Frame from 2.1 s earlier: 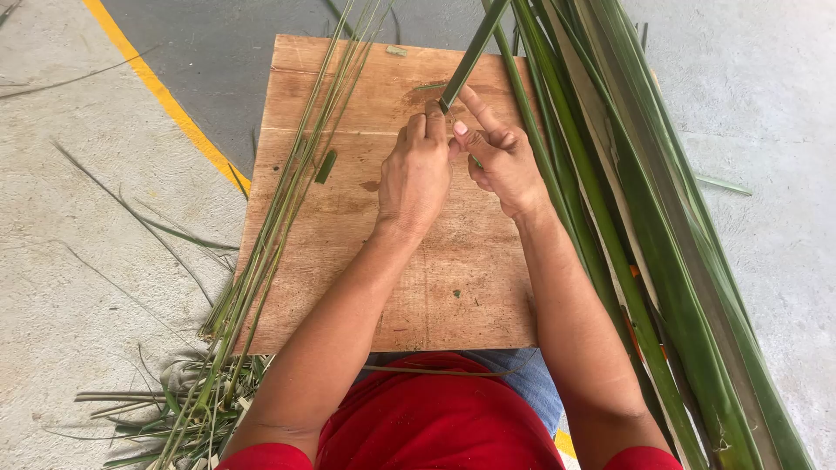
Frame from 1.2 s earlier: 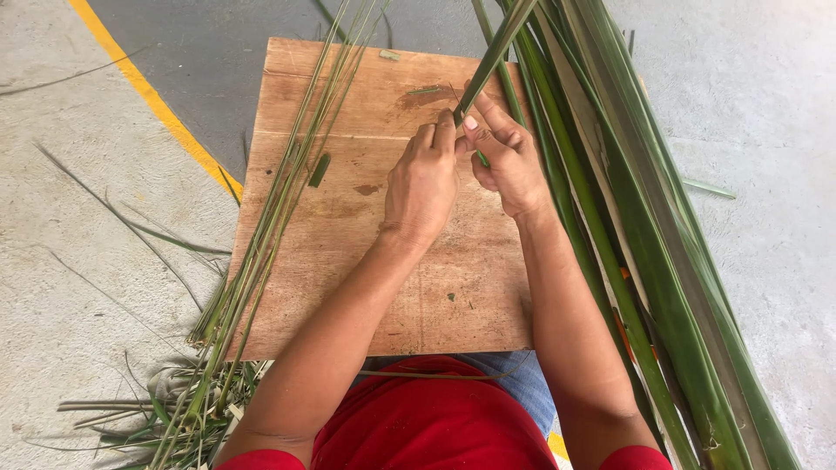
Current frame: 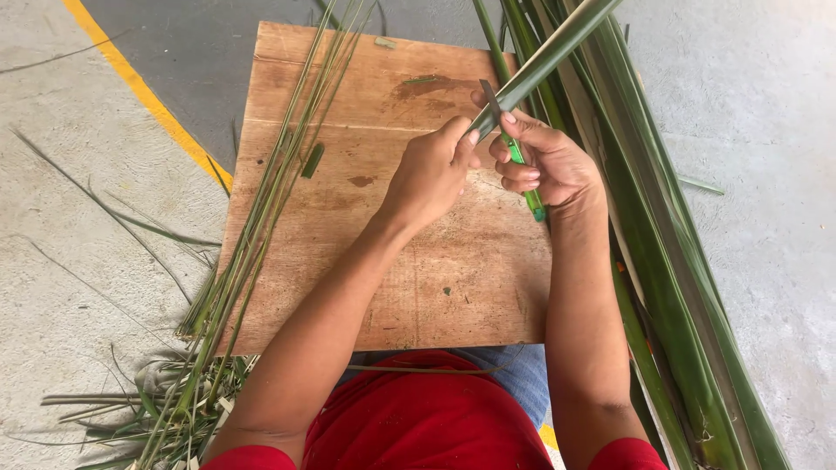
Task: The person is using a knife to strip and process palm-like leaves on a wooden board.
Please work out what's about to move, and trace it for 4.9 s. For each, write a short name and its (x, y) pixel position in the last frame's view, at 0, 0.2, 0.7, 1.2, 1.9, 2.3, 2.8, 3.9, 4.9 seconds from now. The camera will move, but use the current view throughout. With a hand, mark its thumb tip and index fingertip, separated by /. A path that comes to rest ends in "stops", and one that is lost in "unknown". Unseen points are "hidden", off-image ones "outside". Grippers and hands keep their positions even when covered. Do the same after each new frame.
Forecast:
green utility knife: (515, 151) (505, 156) (494, 158) (489, 156) (521, 138) (517, 157) (509, 163) (497, 158) (453, 175)
long folded palm leaf: (525, 81) (507, 80) (500, 87) (501, 86) (500, 103) (495, 112) (493, 109) (464, 101) (423, 119)
left hand: (476, 138)/(480, 140) (454, 145)/(454, 136) (448, 150)/(449, 135) (448, 150)/(449, 141) (467, 146)/(476, 159) (493, 158)/(487, 150) (472, 153)/(469, 150) (450, 146)/(449, 153) (415, 177)/(408, 184)
right hand: (507, 117)/(480, 102) (492, 124)/(471, 110) (478, 123)/(462, 109) (475, 124)/(455, 122) (525, 97)/(502, 88) (504, 127)/(493, 132) (495, 133)/(477, 140) (486, 126)/(479, 141) (435, 144)/(405, 132)

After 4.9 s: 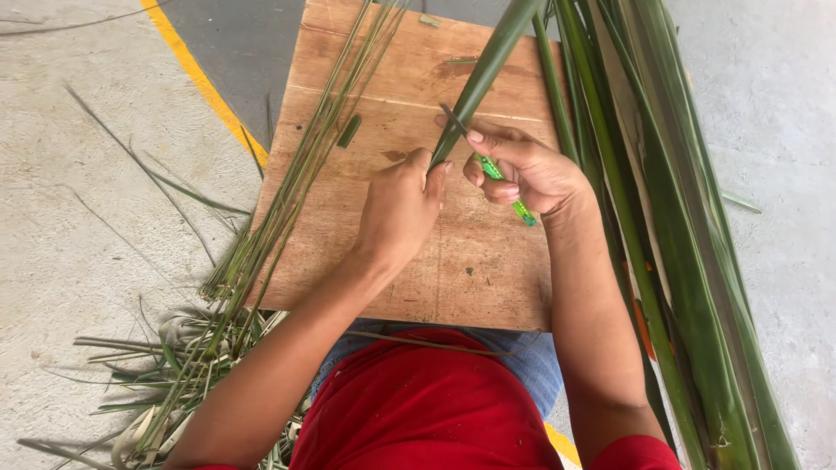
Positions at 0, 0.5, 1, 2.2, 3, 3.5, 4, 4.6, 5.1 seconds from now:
green utility knife: (490, 167) (488, 180) (483, 184) (499, 170) (486, 181) (489, 185) (483, 187) (490, 191) (507, 167)
long folded palm leaf: (464, 108) (458, 120) (458, 114) (478, 116) (468, 116) (478, 110) (479, 111) (480, 116) (487, 112)
left hand: (451, 168)/(442, 174) (452, 175)/(442, 176) (420, 187)/(428, 172) (431, 210)/(433, 211) (441, 177)/(440, 175) (431, 182)/(429, 180) (438, 189)/(439, 161) (437, 180)/(440, 186) (435, 207)/(436, 208)
right hand: (475, 134)/(444, 121) (463, 159)/(443, 154) (455, 159)/(445, 167) (483, 141)/(452, 131) (465, 159)/(441, 156) (461, 164)/(437, 156) (458, 162)/(439, 163) (469, 169)/(440, 159) (492, 141)/(465, 130)

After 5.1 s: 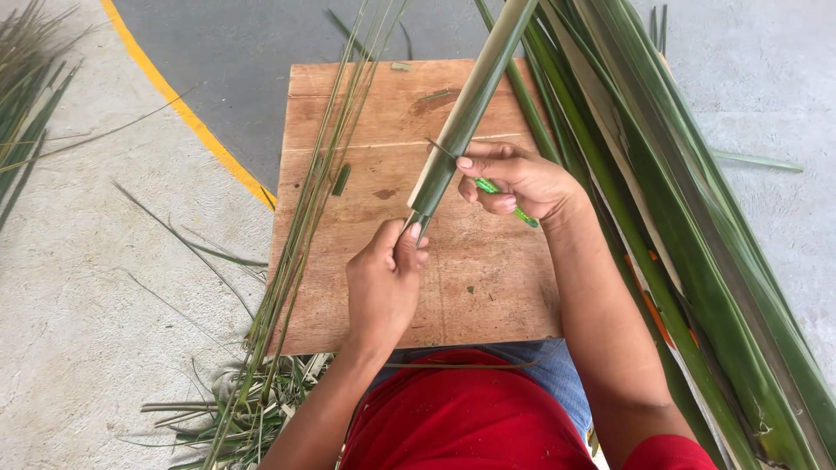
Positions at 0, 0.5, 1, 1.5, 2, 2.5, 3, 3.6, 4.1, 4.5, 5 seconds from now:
green utility knife: (485, 184) (479, 193) (473, 200) (464, 204) (458, 207) (472, 189) (471, 204) (460, 205) (479, 199) (470, 195) (469, 202)
long folded palm leaf: (453, 138) (453, 138) (447, 140) (436, 137) (428, 143) (440, 145) (438, 141) (436, 141) (422, 145) (444, 147) (439, 143)
left hand: (419, 234)/(422, 234) (442, 197)/(428, 195) (428, 200)/(430, 203) (410, 210)/(413, 203) (410, 205)/(415, 205) (416, 237)/(409, 233) (426, 204)/(418, 207) (412, 227)/(417, 203) (405, 218)/(405, 222) (421, 230)/(398, 210) (424, 203)/(421, 211)
right hand: (464, 163)/(440, 157) (452, 174)/(431, 166) (444, 185)/(424, 175) (431, 188)/(420, 195) (428, 194)/(412, 196) (449, 170)/(434, 176) (440, 188)/(421, 187) (428, 190)/(412, 187) (449, 183)/(426, 172) (444, 175)/(426, 177) (441, 187)/(422, 185)

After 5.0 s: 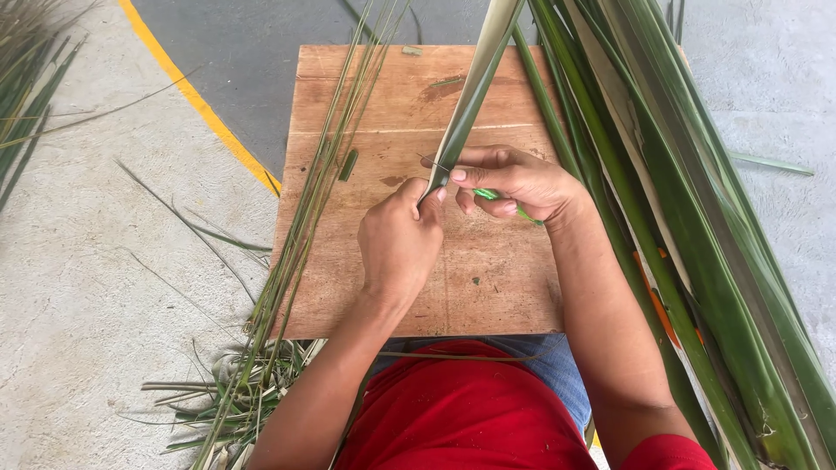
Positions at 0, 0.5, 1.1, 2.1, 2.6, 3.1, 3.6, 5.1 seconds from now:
green utility knife: (485, 193) (479, 196) (494, 180) (481, 195) (468, 199) (494, 182) (487, 194) (487, 186)
left hand: (439, 193)/(435, 201) (426, 204)/(427, 191) (432, 213)/(433, 216) (427, 205)/(429, 194) (424, 222)/(428, 198) (436, 218)/(434, 220) (452, 196)/(444, 199) (433, 211)/(418, 202)
right hand: (458, 176)/(437, 174) (446, 179)/(432, 185) (469, 156)/(447, 154) (448, 178)/(434, 180) (440, 182)/(424, 187) (472, 159)/(450, 155) (461, 177)/(442, 180) (464, 165)/(444, 165)

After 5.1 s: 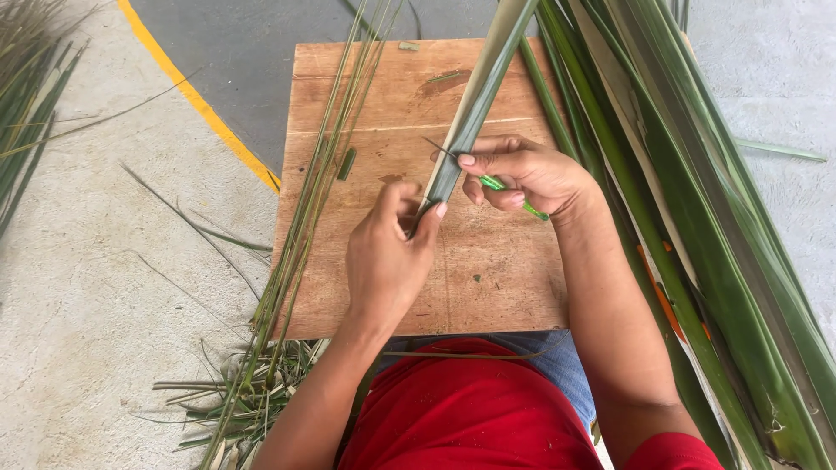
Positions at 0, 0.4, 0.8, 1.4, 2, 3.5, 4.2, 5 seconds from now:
left hand: (436, 208)/(420, 199) (447, 189)/(446, 191) (430, 206)/(435, 179) (438, 202)/(436, 206) (450, 187)/(448, 197) (450, 186)/(444, 189) (431, 199)/(437, 178) (459, 182)/(455, 192)
right hand: (466, 161)/(446, 161) (461, 173)/(441, 172) (448, 177)/(434, 180) (481, 148)/(459, 144) (469, 166)/(443, 163) (467, 167)/(444, 157) (449, 167)/(436, 169) (475, 159)/(452, 141)

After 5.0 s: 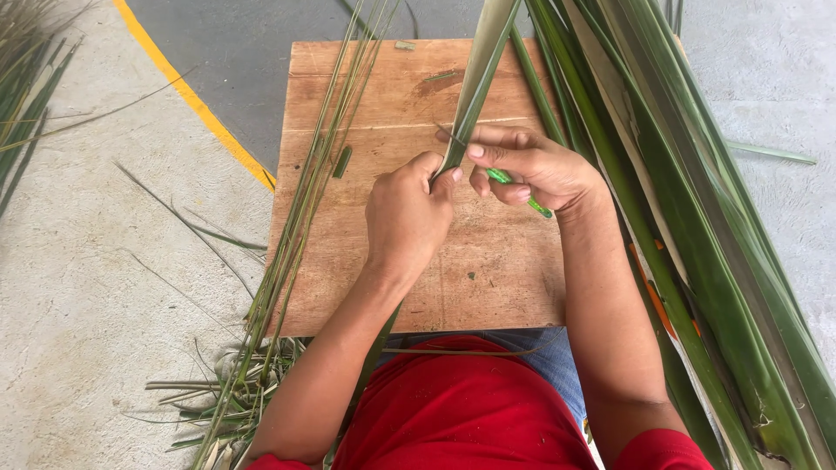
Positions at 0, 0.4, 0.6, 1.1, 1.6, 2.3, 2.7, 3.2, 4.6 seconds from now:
green utility knife: (498, 175) (491, 181) (484, 182) (484, 187) (505, 180) (499, 187) (491, 181) (476, 184) (489, 180)
long folded palm leaf: (464, 121) (461, 116) (458, 117) (441, 117) (460, 118) (468, 122) (457, 117) (448, 116) (466, 112)
left hand: (456, 175)/(452, 186) (436, 186)/(440, 169) (440, 189)/(438, 173) (417, 191)/(421, 174) (443, 201)/(441, 197) (452, 182)/(454, 182) (440, 171)/(441, 181) (430, 198)/(430, 174) (440, 187)/(441, 166)
right hand: (472, 152)/(448, 135) (464, 161)/(449, 160) (455, 163)/(440, 157) (454, 171)/(437, 166) (480, 156)/(455, 141) (472, 169)/(451, 156) (463, 164)/(449, 164) (449, 166)/(438, 166) (461, 159)/(442, 153)

